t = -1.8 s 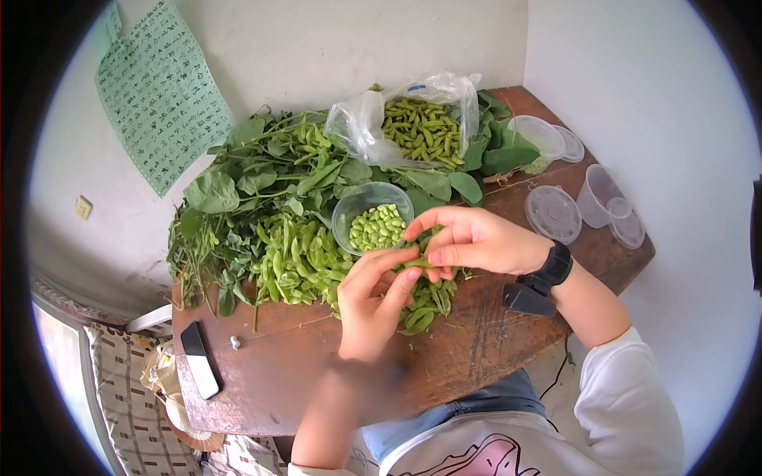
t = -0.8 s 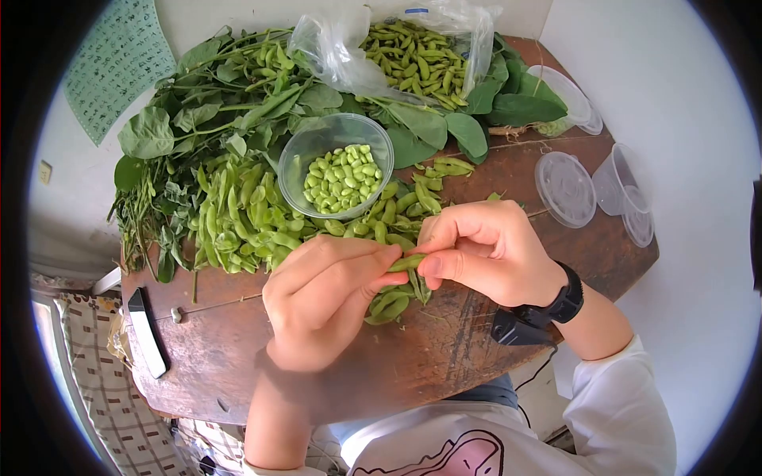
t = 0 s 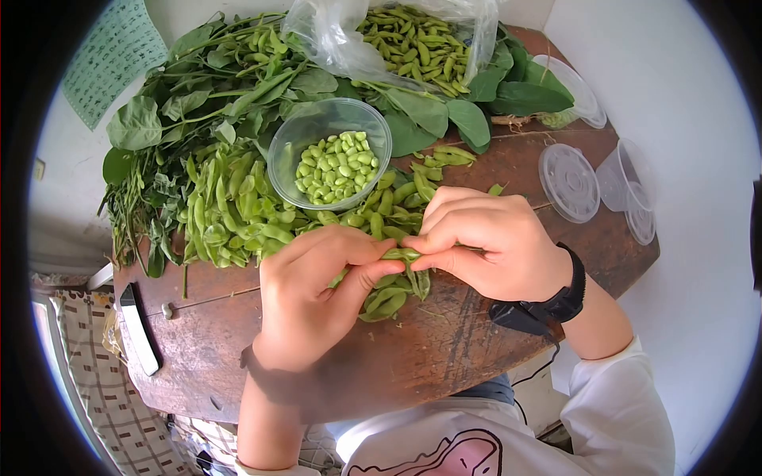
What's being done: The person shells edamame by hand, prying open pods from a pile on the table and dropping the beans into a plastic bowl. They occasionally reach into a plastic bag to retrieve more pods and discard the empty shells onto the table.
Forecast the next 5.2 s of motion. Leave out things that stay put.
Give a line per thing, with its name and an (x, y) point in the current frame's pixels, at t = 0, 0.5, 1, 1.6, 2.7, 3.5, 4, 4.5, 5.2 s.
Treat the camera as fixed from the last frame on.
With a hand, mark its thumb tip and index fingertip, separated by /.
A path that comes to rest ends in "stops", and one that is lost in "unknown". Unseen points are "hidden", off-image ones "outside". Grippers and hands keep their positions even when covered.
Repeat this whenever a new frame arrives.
green edamame pod: (401, 253) (400, 249) (393, 231) (400, 240) (404, 224) (406, 233) (403, 217) (400, 224) (404, 250)
left hand: (392, 263)/(378, 251) (386, 265)/(386, 244) (384, 248)/(382, 205) (387, 259)/(388, 205) (387, 249)/(385, 227) (392, 256)/(391, 236) (370, 236)/(364, 201) (379, 244)/(380, 210) (378, 247)/(383, 231)
right hand: (417, 266)/(431, 253) (418, 264)/(422, 250) (414, 248)/(419, 224) (420, 233)/(416, 236) (419, 219)/(401, 198) (421, 233)/(413, 178) (426, 225)/(422, 175) (407, 244)/(407, 169) (422, 263)/(395, 172)

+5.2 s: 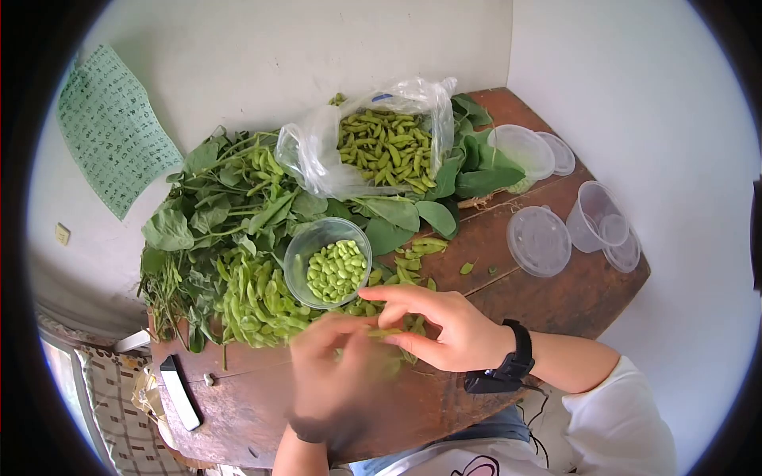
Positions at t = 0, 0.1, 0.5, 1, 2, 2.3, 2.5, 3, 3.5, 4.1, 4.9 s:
green edamame pod: hidden hidden hidden hidden hidden hidden hidden hidden (398, 155) (353, 316) (365, 327)
left hand: (367, 332)/(370, 320) (344, 320)/(348, 313) (316, 295)/(294, 266) (299, 307)/(263, 279) (285, 317)/(253, 289) (281, 317)/(247, 287) (280, 314)/(245, 287) (304, 320)/(269, 287) (338, 339)/(314, 304) (343, 331)/(335, 317) (348, 337)/(347, 327)
right hand: (396, 341)/(365, 288) (399, 339)/(364, 298) (415, 304)/(393, 292) (423, 268)/(411, 243) (432, 252)/(421, 225) (442, 229)/(432, 205) (406, 175)/(398, 171) (395, 159)/(406, 154) (389, 159)/(401, 146) (365, 324)/(354, 307) (377, 332)/(379, 329)

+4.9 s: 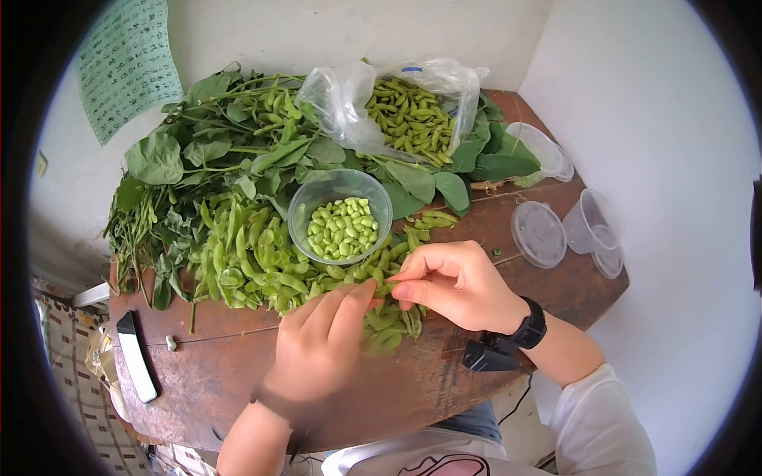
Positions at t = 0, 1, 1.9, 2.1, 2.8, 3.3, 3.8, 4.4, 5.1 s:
left hand: (361, 299)/(366, 285) (371, 304)/(372, 290) (375, 301)/(372, 272) (371, 305)/(373, 275) (372, 308)/(368, 286) (375, 315)/(368, 301) (372, 314)/(371, 295) (378, 301)/(365, 272) (379, 303)/(362, 286)
right hand: (399, 294)/(400, 292) (402, 301)/(398, 291) (391, 301)/(392, 280) (390, 304)/(394, 284) (388, 306)/(393, 294) (398, 305)/(396, 299) (399, 294)/(397, 294) (401, 284)/(403, 277) (393, 289)/(395, 279)

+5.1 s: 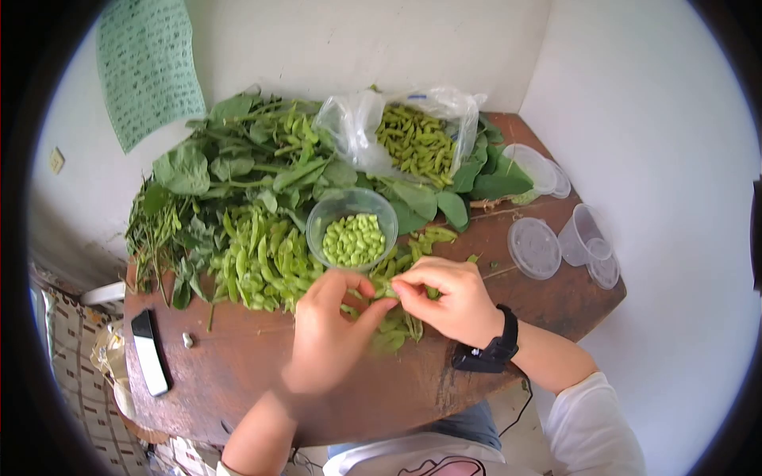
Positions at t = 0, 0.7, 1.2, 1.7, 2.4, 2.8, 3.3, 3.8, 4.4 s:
green edamame pod: hidden hidden hidden hidden hidden hidden hidden (365, 266) (376, 286)
left hand: (385, 304)/(370, 288) (378, 302)/(370, 290) (376, 303)/(367, 293) (348, 236)/(336, 225) (310, 256)/(307, 241) (295, 257)/(293, 240) (299, 261)/(294, 244) (358, 292)/(346, 260) (364, 296)/(361, 286)
right hand: (397, 291)/(399, 283) (392, 295)/(391, 285) (393, 299)/(389, 287) (413, 267)/(407, 257) (450, 164)/(458, 174) (442, 159)/(437, 157) (452, 157)/(452, 146) (384, 278)/(383, 258) (390, 293)/(380, 277)

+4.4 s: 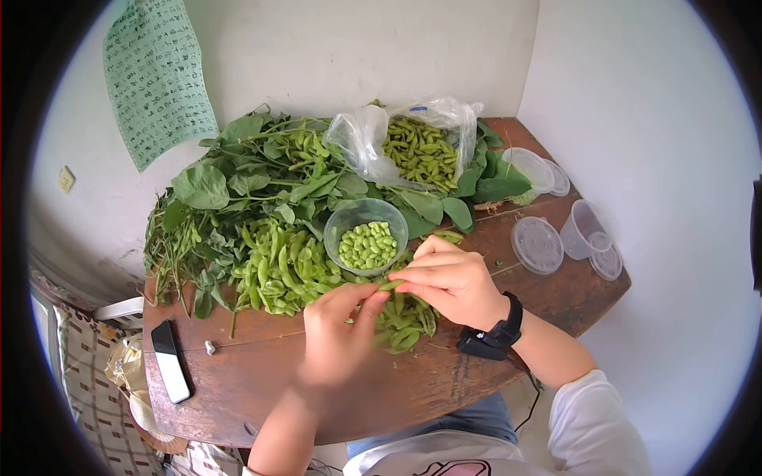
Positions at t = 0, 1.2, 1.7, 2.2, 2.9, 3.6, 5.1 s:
green edamame pod: (391, 284) (391, 285) (394, 283) (391, 287) (381, 292) (362, 275) (385, 288)
left hand: (380, 294)/(378, 285) (385, 296)/(391, 295) (381, 295)/(384, 288) (381, 300)/(385, 291) (367, 285)/(390, 299) (346, 271)/(372, 279) (375, 291)/(378, 288)
right hand: (403, 290)/(395, 276) (405, 298)/(397, 271) (401, 287)/(390, 274) (399, 294)/(388, 279) (398, 301)/(384, 287) (395, 302)/(387, 275) (399, 298)/(404, 295)

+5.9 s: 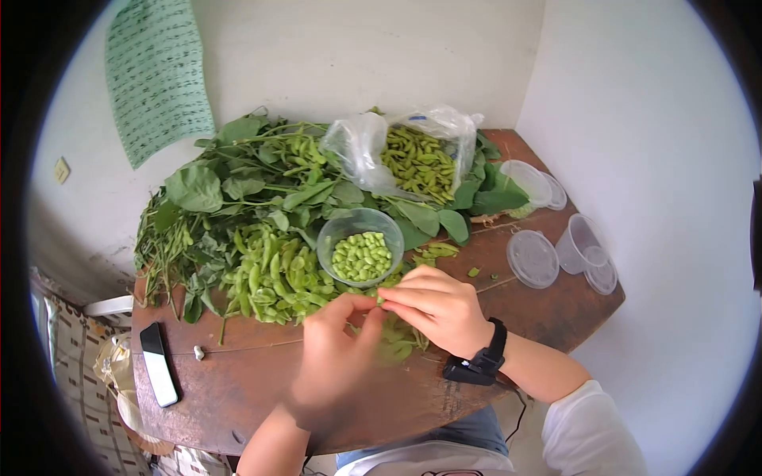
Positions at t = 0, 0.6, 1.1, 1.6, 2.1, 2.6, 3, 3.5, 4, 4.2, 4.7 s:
green edamame pod: (379, 299) (365, 297) (314, 282) (359, 287) (373, 295) (397, 272) (384, 305) (387, 313) (381, 306) (377, 302) (379, 311)
left hand: (373, 311)/(372, 306) (364, 303)/(365, 299) (311, 287)/(314, 282) (356, 297)/(352, 277) (369, 305)/(368, 301) (386, 322)/(376, 296) (385, 313)/(373, 302) (385, 325)/(378, 324) (374, 314)/(377, 320) (373, 308)/(378, 315) (370, 308)/(372, 322)
right hand: (391, 309)/(385, 292) (407, 272)/(395, 259) (370, 264)/(350, 241) (382, 304)/(369, 286) (385, 300)/(376, 290) (407, 278)/(394, 261) (399, 307)/(382, 298) (398, 321)/(384, 309) (395, 313)/(383, 294) (396, 308)/(385, 289) (390, 316)/(384, 304)

